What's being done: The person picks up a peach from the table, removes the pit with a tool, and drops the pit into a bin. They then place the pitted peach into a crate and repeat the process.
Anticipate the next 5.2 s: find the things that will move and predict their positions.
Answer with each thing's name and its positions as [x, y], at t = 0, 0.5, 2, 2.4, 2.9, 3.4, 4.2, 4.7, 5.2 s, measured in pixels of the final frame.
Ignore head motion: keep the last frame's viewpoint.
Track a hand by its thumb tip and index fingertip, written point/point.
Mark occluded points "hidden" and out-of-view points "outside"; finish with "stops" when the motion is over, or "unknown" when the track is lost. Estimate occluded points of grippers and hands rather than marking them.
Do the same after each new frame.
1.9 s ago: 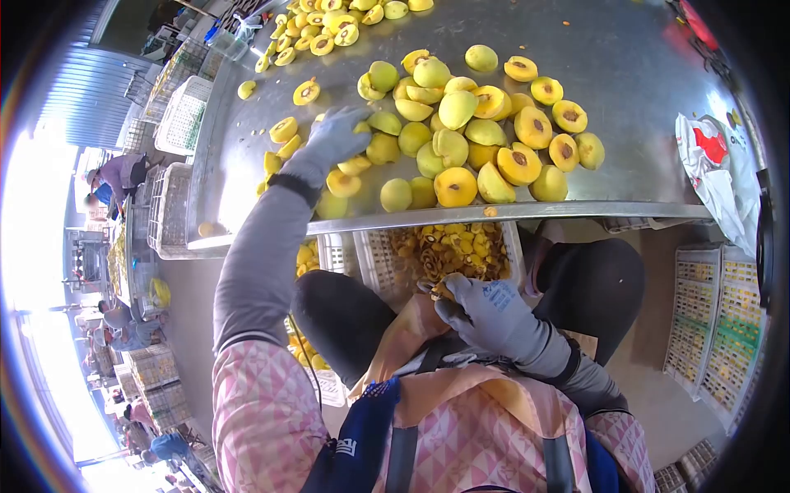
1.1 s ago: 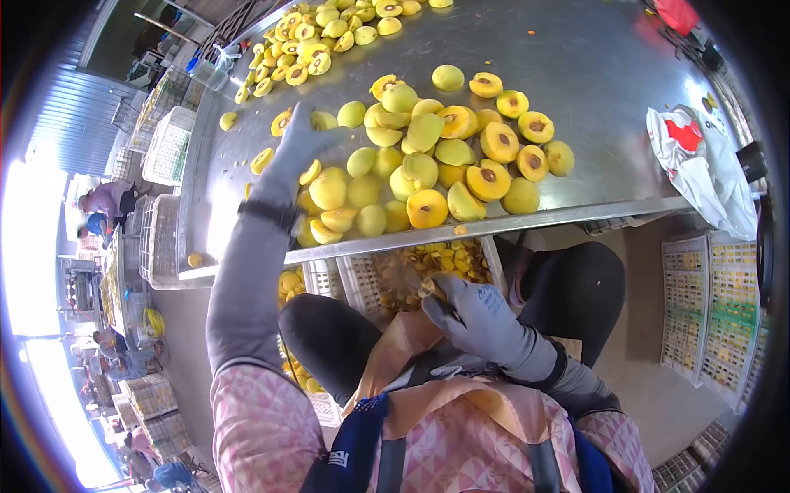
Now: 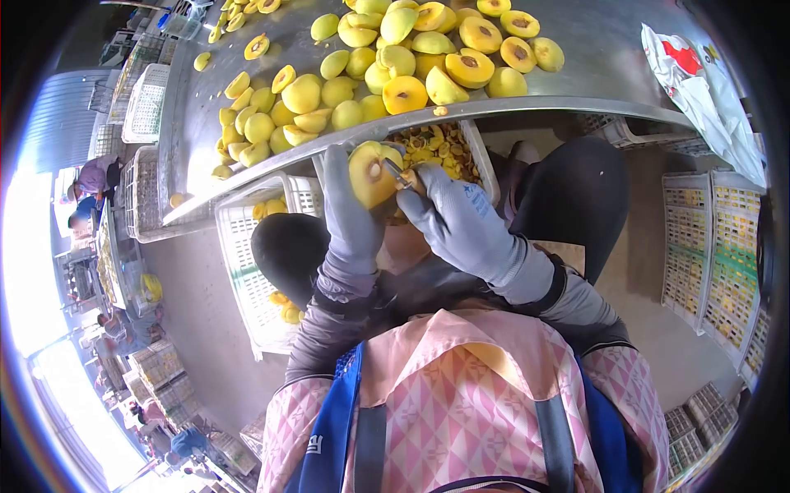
pitting knife with wooden handle: [405, 177] [405, 175] [406, 196] [403, 192] [403, 194] [405, 198] [412, 203] [418, 208] [417, 196]
yellow peach half: [374, 171] [381, 168] [396, 180] [396, 178] [397, 180] [401, 182] [411, 184] [418, 188] [370, 192]
left hand: [383, 167]/[365, 144] [364, 156]/[371, 138] [370, 153]/[396, 153] [381, 154]/[400, 150] [368, 146]/[408, 160] [381, 158]/[407, 158] [398, 161]/[418, 162] [405, 164]/[425, 166] [335, 160]/[381, 156]
right hand: [405, 199]/[417, 179] [405, 202]/[417, 178] [402, 215]/[407, 208] [405, 210]/[415, 196] [406, 214]/[416, 197] [407, 213]/[412, 203] [410, 214]/[407, 209] [418, 210]/[415, 229] [424, 206]/[419, 207]

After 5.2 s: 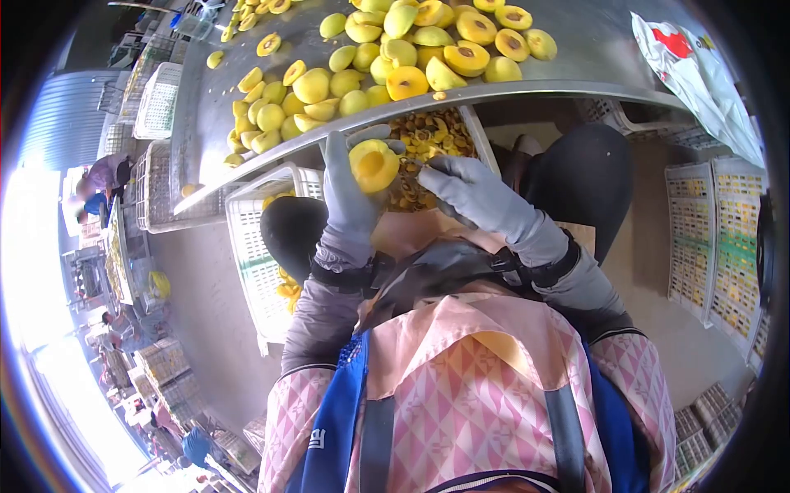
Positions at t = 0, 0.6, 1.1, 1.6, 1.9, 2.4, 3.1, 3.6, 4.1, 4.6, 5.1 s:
pitting knife with wooden handle: [417, 169] [412, 183] [408, 150] [410, 146] [417, 130] [413, 133] [413, 141] [410, 150] [409, 155] stops
yellow peach half: [312, 85] [312, 85] [311, 77] [356, 64] [356, 74] [382, 128] [393, 132] [393, 140] [401, 137] stops
left hand: [341, 135]/[384, 133] [249, 143]/[244, 134] [299, 98]/[293, 85] [340, 66]/[333, 55] [358, 77]/[350, 54] [388, 116]/[381, 94] [382, 118]/[384, 98] [374, 114]/[395, 110] [375, 114]/[396, 105] [380, 120]/[401, 107] [385, 124]/[396, 111]
right hand: [423, 177]/[420, 180] [415, 194]/[428, 184] [404, 161]/[416, 161] [408, 155]/[415, 156] [418, 145]/[420, 144] [404, 150]/[414, 147] [409, 160]/[421, 152] [406, 175]/[416, 165] [408, 175]/[415, 166] [402, 176]/[406, 180] [404, 175]/[408, 169]

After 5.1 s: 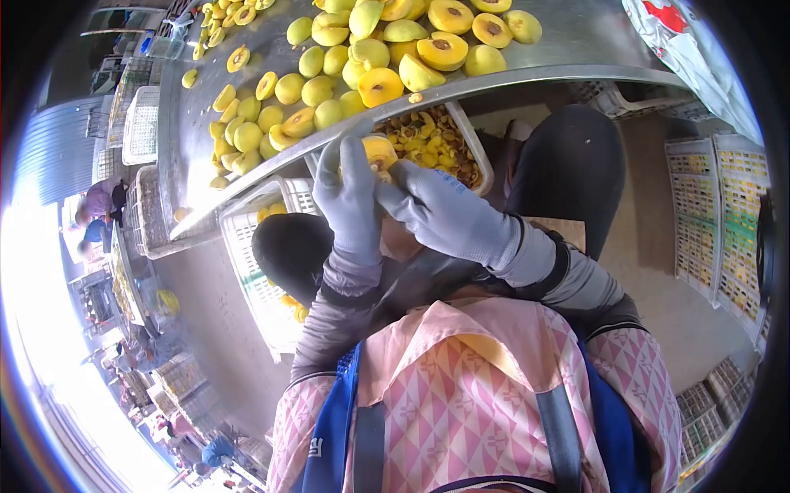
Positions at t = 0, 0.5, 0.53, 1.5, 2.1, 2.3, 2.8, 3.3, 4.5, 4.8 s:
pitting knife with wooden handle: [383, 176] [383, 178] [382, 178] [381, 197] [392, 194] [388, 181] [362, 150] [376, 162] [395, 193] [388, 196]
yellow peach half: [378, 155] [375, 158] [375, 159] [340, 183] hidden hidden hidden hidden hidden hidden
yellow peach half: [265, 85] [265, 85] [265, 85] [265, 85] [265, 85] [265, 85] [317, 144] [361, 152] [248, 233] hidden
left hand: [354, 143]/[365, 125] [341, 143]/[365, 134] [341, 143]/[366, 134] [289, 165]/[319, 147] [229, 139]/[224, 125] [262, 85]/[254, 70] [317, 130]/[317, 108] [347, 144]/[348, 128] [242, 219]/[245, 213] [253, 164]/[247, 160]
right hand: [381, 196]/[386, 186] [388, 194]/[398, 184] [387, 194]/[399, 184] [381, 196]/[385, 207] [392, 207]/[408, 191] [393, 196]/[406, 176] [365, 172]/[375, 160] [382, 190]/[385, 165] [398, 198]/[415, 201] [391, 204]/[408, 197]

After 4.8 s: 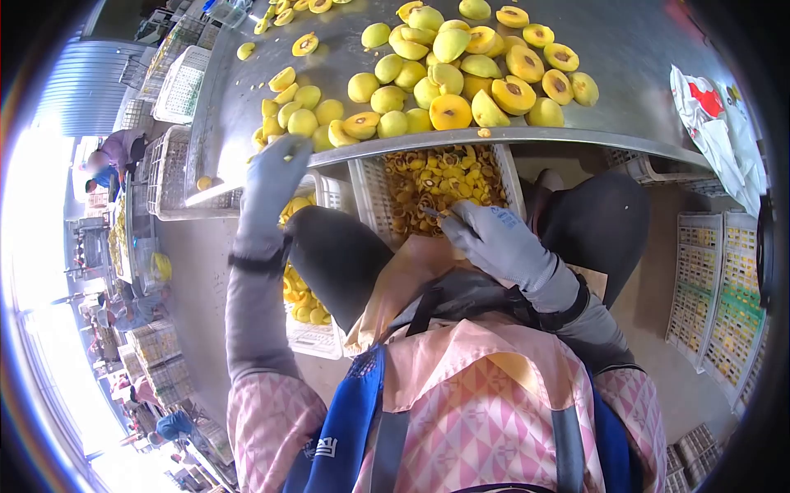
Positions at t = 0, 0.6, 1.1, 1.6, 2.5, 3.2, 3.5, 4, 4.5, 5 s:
pitting knife with wooden handle: [443, 217] [441, 171] [462, 177] [462, 174] [458, 188] [458, 198] [454, 221] [450, 200] [448, 180] [460, 176]
yellow peach half: [362, 124] [382, 141] [421, 168] [441, 167] [448, 174] [401, 201] hidden hidden hidden hidden
yellow peach half: hidden hidden [333, 131] [333, 131] [333, 131] [333, 131] [333, 131] [344, 122] [395, 153] [429, 170]
left hand: [309, 152]/[302, 147] [375, 147]/[375, 122] [437, 179]/[432, 135] [430, 153]/[431, 133] [429, 147]/[450, 156] [382, 173]/[402, 169] [275, 211]/[277, 212] [352, 133]/[343, 109] [392, 141]/[403, 128] [446, 165]/[436, 145]
right hand: [447, 225]/[460, 222] [443, 191]/[443, 181] [459, 200]/[467, 188] [461, 196]/[471, 194] [461, 205]/[467, 204] [469, 214]/[461, 202] [456, 231]/[455, 207] [450, 216]/[464, 205] [447, 201]/[451, 187] [456, 197]/[460, 186]

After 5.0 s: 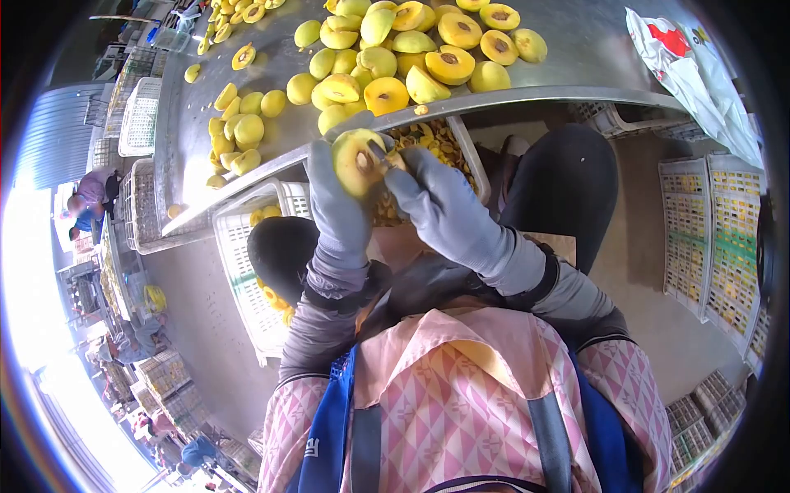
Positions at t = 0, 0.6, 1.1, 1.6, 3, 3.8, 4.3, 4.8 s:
pitting knife with wooden handle: [390, 161] [399, 164] [391, 165] [392, 173] [387, 190] [388, 191] [384, 198] [391, 212]
yellow peach half: [359, 161] [361, 162] [365, 167] [369, 169] [379, 171] [388, 171] [385, 179] [227, 261]
left hand: [376, 153]/[362, 135] [376, 164]/[361, 138] [378, 153]/[353, 132] [364, 154]/[365, 140] [356, 142]/[389, 147] [372, 154]/[387, 144] [366, 163]/[386, 154] [201, 241]/[226, 231]
right hand: [387, 185]/[393, 172] [394, 186]/[402, 166] [389, 188]/[403, 177] [388, 204]/[396, 181] [384, 199]/[382, 210] [390, 204]/[405, 194] [388, 204]/[378, 207] [395, 222]/[406, 211]

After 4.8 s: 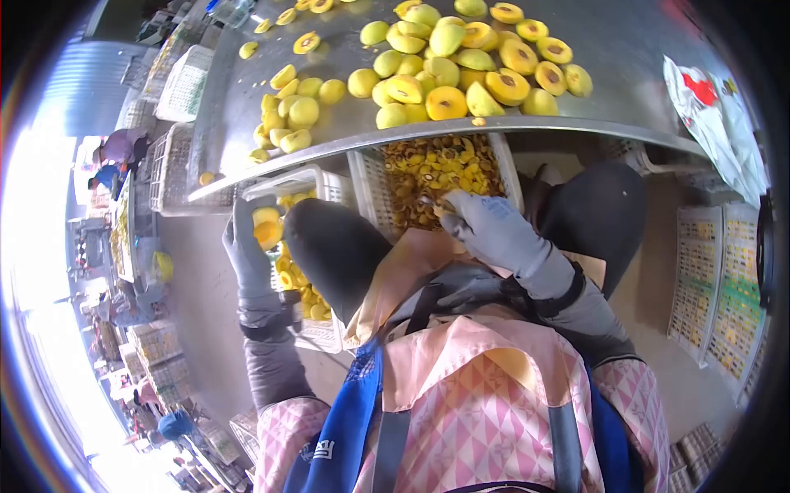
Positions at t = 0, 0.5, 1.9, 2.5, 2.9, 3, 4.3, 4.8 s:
pitting knife with wooden handle: [441, 208] [442, 205] [444, 165] [439, 178] [429, 167] [432, 159] [445, 177] [441, 184]
yellow peach half: hidden hidden [324, 128] [324, 128] [325, 117] [353, 128] [433, 167] [433, 167]
left hand: [246, 202]/[271, 199] [286, 120]/[268, 117] [387, 139]/[410, 130] [308, 140]/[299, 124] [331, 119]/[324, 107] [354, 124]/[352, 113] [433, 156]/[430, 133] [416, 147]/[435, 142]
right hand: [444, 218]/[453, 210] [444, 215]/[456, 208] [444, 184]/[452, 167] [437, 194]/[446, 175] [427, 182]/[434, 170] [428, 174]/[432, 165] [442, 199]/[456, 190] [437, 207]/[445, 191]

